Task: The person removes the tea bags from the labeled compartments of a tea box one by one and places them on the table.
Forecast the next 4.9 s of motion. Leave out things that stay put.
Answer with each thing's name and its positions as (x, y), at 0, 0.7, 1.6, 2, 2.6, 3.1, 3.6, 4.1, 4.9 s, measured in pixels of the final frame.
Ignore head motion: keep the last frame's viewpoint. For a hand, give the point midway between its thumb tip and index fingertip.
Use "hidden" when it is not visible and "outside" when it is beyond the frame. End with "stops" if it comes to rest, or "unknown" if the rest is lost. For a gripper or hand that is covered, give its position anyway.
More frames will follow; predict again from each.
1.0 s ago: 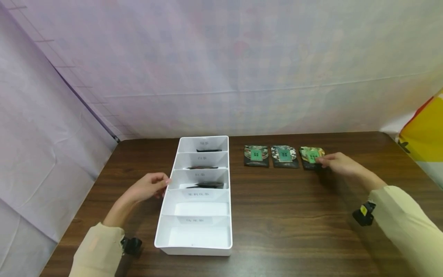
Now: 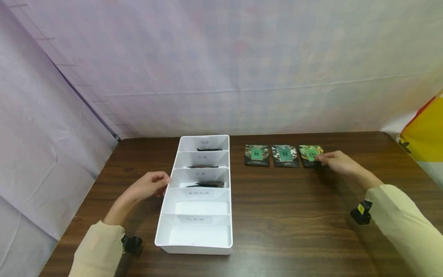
right hand: (321, 156) (321, 151) (306, 146) (296, 146) (283, 150) (270, 153) (253, 161) (239, 173) (231, 185)

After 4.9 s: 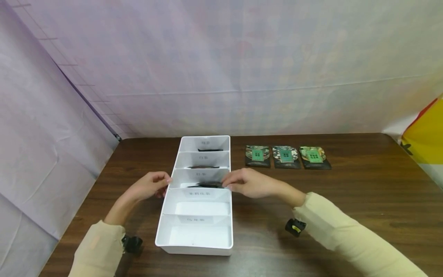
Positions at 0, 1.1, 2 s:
right hand: (231, 185) (233, 183) (236, 171)

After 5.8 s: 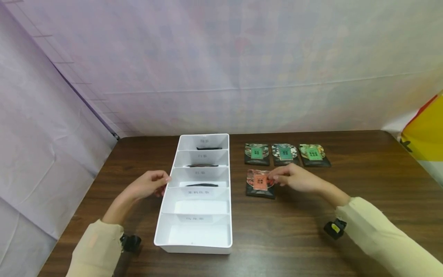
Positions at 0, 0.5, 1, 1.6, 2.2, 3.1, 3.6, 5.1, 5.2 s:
right hand: (275, 176) (271, 186) (269, 183) (266, 175) (253, 169) (231, 175) (222, 184) stops

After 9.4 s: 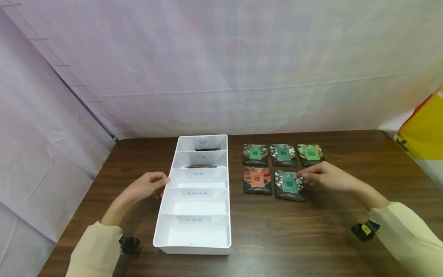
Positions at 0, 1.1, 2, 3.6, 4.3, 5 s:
right hand: (304, 175) (296, 182) (294, 174) (260, 158) (245, 158) (227, 158)

